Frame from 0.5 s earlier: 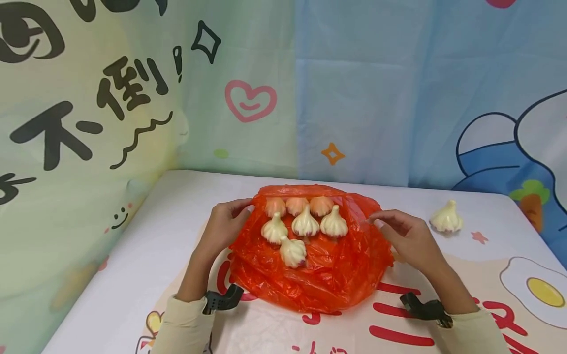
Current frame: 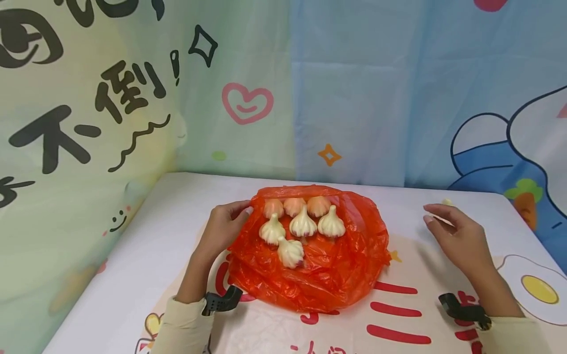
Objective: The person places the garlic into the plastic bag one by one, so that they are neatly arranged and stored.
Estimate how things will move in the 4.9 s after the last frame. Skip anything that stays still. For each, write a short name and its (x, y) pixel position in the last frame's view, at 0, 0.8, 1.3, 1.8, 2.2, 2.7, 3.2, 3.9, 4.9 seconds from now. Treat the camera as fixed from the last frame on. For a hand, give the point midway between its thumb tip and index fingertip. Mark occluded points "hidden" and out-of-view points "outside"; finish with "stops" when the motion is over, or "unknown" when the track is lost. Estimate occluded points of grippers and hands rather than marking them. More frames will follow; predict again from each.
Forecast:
white garlic bulb: (440, 218) (440, 218) (440, 218) (434, 217) (419, 216) (409, 210) (392, 210) (358, 219) (321, 245)
right hand: (427, 211) (456, 198) (452, 201) (439, 203) (426, 202) (414, 197) (397, 196) (362, 206) (321, 233)

